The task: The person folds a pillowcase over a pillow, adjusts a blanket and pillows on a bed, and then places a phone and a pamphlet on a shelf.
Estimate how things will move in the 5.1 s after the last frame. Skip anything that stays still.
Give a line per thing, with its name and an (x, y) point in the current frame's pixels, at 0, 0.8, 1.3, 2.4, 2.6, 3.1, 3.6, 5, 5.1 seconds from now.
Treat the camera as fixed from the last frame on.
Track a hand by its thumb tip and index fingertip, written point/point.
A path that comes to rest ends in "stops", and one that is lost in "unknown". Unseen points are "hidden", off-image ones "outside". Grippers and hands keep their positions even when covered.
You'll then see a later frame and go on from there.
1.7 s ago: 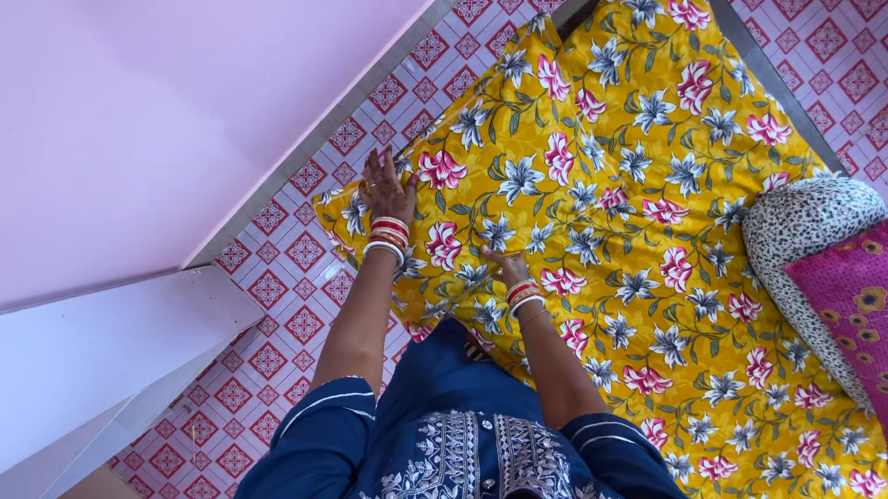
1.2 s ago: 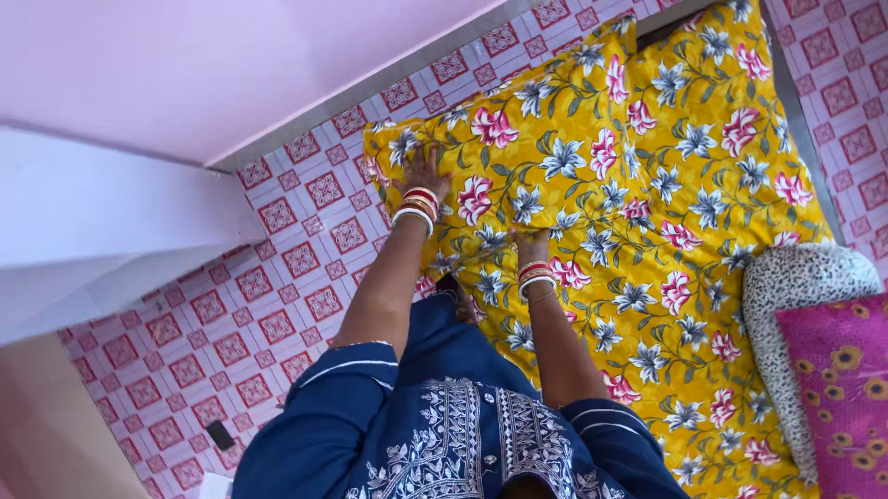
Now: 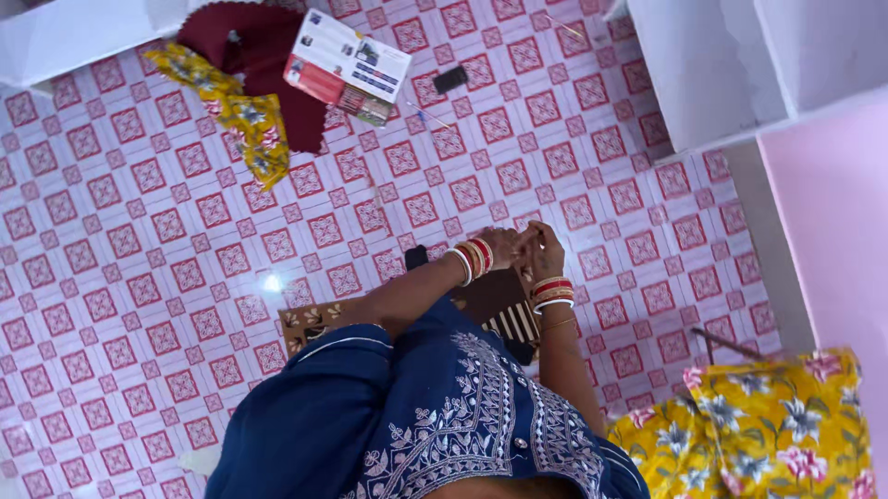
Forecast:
yellow floral pillowcase: (229, 108) (229, 108) (229, 108) (198, 70) outside (81, 48) outside (112, 18) (181, 55)
left hand: (523, 258)/(535, 226) (319, 92)/(310, 57) (243, 77)/(228, 57) (204, 86)/(191, 74) (188, 111)/(172, 98) outside outside outside outside
right hand: (533, 230)/(533, 222) (305, 56)/(301, 50) (221, 52)/(218, 50) (214, 79)/(218, 74) outside outside outside (116, 65)/(141, 37) (172, 96)/(203, 79)

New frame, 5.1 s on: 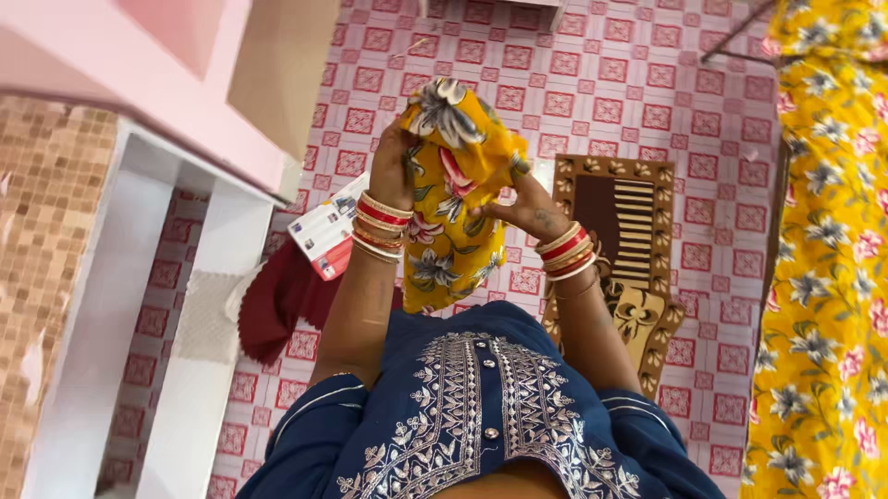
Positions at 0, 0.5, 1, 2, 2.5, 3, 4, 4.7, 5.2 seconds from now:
yellow floral pillowcase: (455, 187) (692, 115) (752, 209) outside outside outside outside outside outside
left hand: (415, 133)/(428, 108) (646, 133)/(636, 96) (703, 252)/(714, 252) outside outside outside outside outside outside
right hand: (479, 213)/(482, 179) (676, 156)/(661, 149) (768, 282)/(760, 276) outside outside outside outside outside outside

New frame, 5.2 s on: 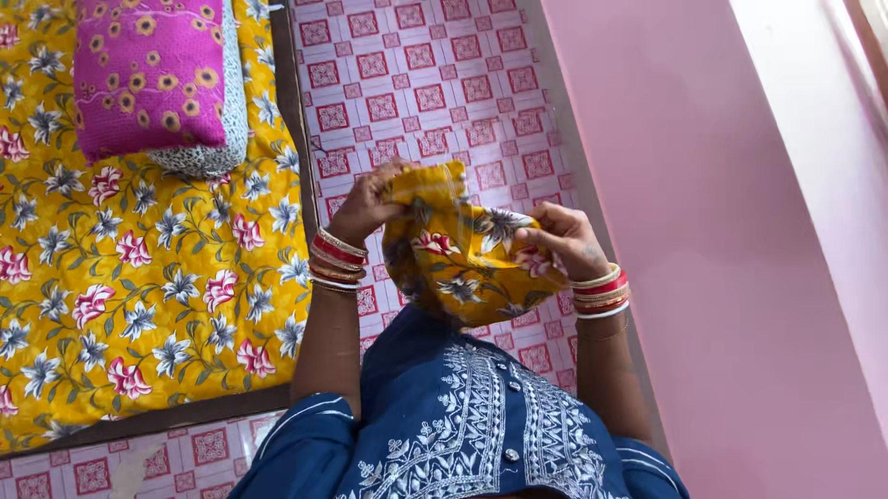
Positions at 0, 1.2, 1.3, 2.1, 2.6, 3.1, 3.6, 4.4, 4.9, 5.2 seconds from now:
yellow floral pillowcase: (465, 256) (265, 87) (239, 105) (27, 164) (14, 157) outside outside (53, 115) (80, 120) (65, 129)
pink patterned pillow: (150, 76) (150, 76) (150, 76) (133, 12) (198, 69) (205, 72) (224, 65) (231, 89) stops
left hand: (408, 200)/(417, 165) (221, 105)/(232, 108) (176, 129)/(181, 128) outside outside outside (28, 36)/outside (143, 76)/(128, 88) (116, 79)/(108, 99) (109, 93)/(110, 107)
right hand: (522, 231)/(519, 229) (230, 18)/(223, 28) (203, 22)/(199, 30) outside (203, 68)/(220, 95) (165, 84)/(125, 64) (157, 72)/(120, 58) (81, 76)/(60, 76) (99, 72)/(89, 76) (79, 80)/(66, 82)

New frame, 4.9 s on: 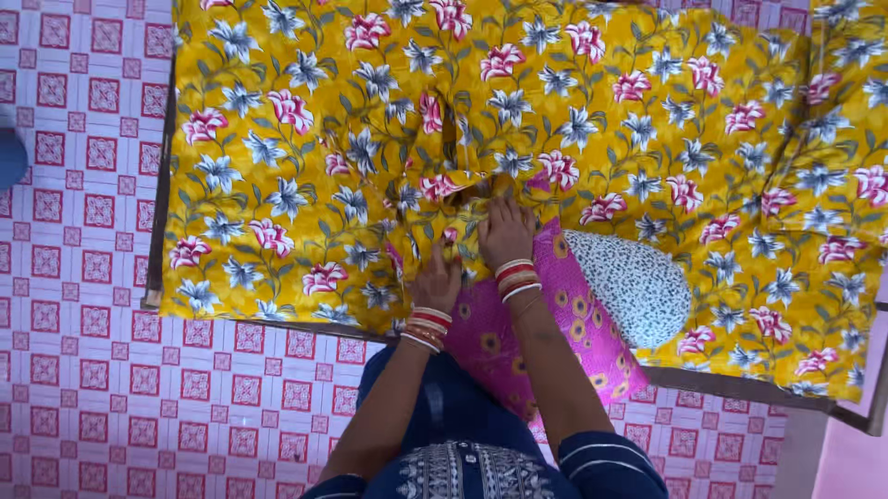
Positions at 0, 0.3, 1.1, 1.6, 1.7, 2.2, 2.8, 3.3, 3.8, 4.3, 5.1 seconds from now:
yellow floral pillowcase: (430, 187) (431, 161) (434, 80) (435, 109) (440, 102) (470, 117) (460, 147) (471, 124) (458, 126) (460, 158) (462, 167)
pink patterned pillow: (534, 312) (534, 312) (534, 312) (534, 312) (534, 312) (534, 312) (534, 312) (529, 270) (552, 261) (569, 277) (573, 323)
left hand: (459, 245)/(444, 224) (455, 223)/(447, 213) (380, 139)/(351, 127) (387, 164)/(397, 163) (413, 161)/(410, 158) (428, 184)/(424, 196) (417, 233)/(416, 219) (450, 182)/(439, 176) (439, 198)/(437, 181) (496, 243)/(473, 214) (457, 270)/(458, 267)
right hand: (484, 218)/(489, 199) (485, 189)/(490, 171) (506, 65)/(510, 64) (523, 123)/(520, 123) (531, 125)/(528, 121) (559, 168)/(556, 166) (525, 194)/(527, 182) (574, 174)/(580, 167) (450, 237)/(467, 194) (491, 230)/(500, 206) (510, 252)/(521, 229)

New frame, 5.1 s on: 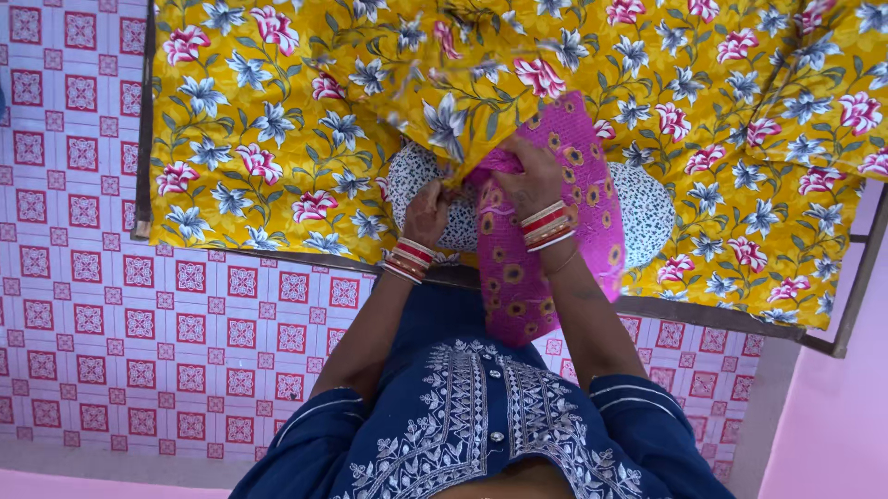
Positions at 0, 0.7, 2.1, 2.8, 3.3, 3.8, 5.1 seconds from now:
yellow floral pillowcase: (451, 90) (466, 59) (460, 106) (474, 114) (484, 118) (470, 122) (419, 199)
pink patterned pillow: (548, 222) (518, 209) (512, 264) (530, 278) (530, 278) (530, 278) (411, 140)
left hand: (442, 197)/(443, 194) (525, 113)/(537, 89) (420, 177)/(418, 180) (428, 217)/(423, 197) (556, 165)/(567, 133) (560, 206)/(552, 196) (228, 115)/(233, 86)
right hand: (494, 169)/(504, 144) (536, 144)/(550, 128) (426, 233)/(458, 180) (573, 164)/(582, 159) (500, 213)/(528, 176) (491, 212)/(502, 187) (584, 62)/(568, 42)

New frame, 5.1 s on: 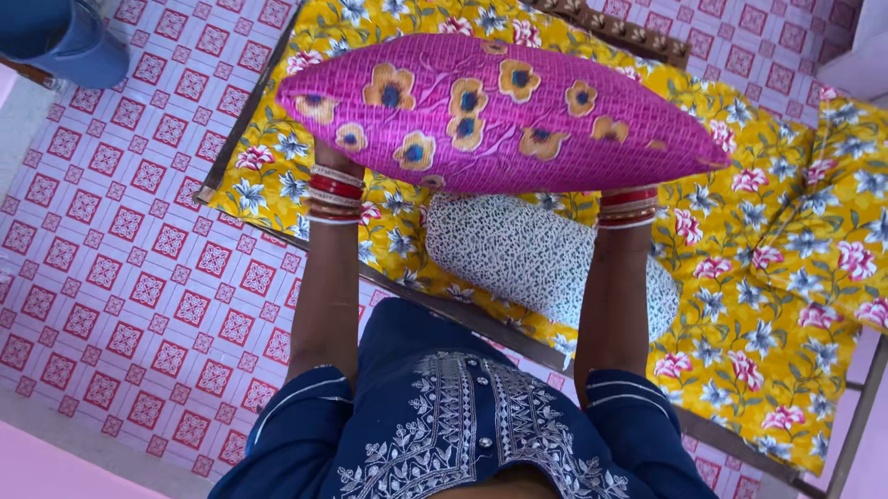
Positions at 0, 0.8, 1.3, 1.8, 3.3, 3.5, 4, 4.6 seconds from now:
yellow floral pillowcase: (465, 201) (344, 141) (325, 132) (301, 89) (360, 89) (358, 81) (337, 36) (573, 352)
pink patterned pillow: (493, 114) (289, 13) (274, 31) hidden hidden hidden hidden hidden
left hand: (344, 92)/(353, 76) (224, 47)/(224, 32) (229, 55)/(238, 45) (144, 30)/(157, 16) (286, 110)/(298, 107) (313, 135)/(312, 117) (274, 65)/(266, 37) (549, 292)/(550, 280)
right hand: (622, 126)/(612, 110) (493, 34)/(485, 19) (450, 77)/(452, 68) (454, 35)/(460, 10) (445, 138)/(445, 126) (440, 134)/(443, 126) (474, 129)/(470, 130) (640, 416)/(611, 386)

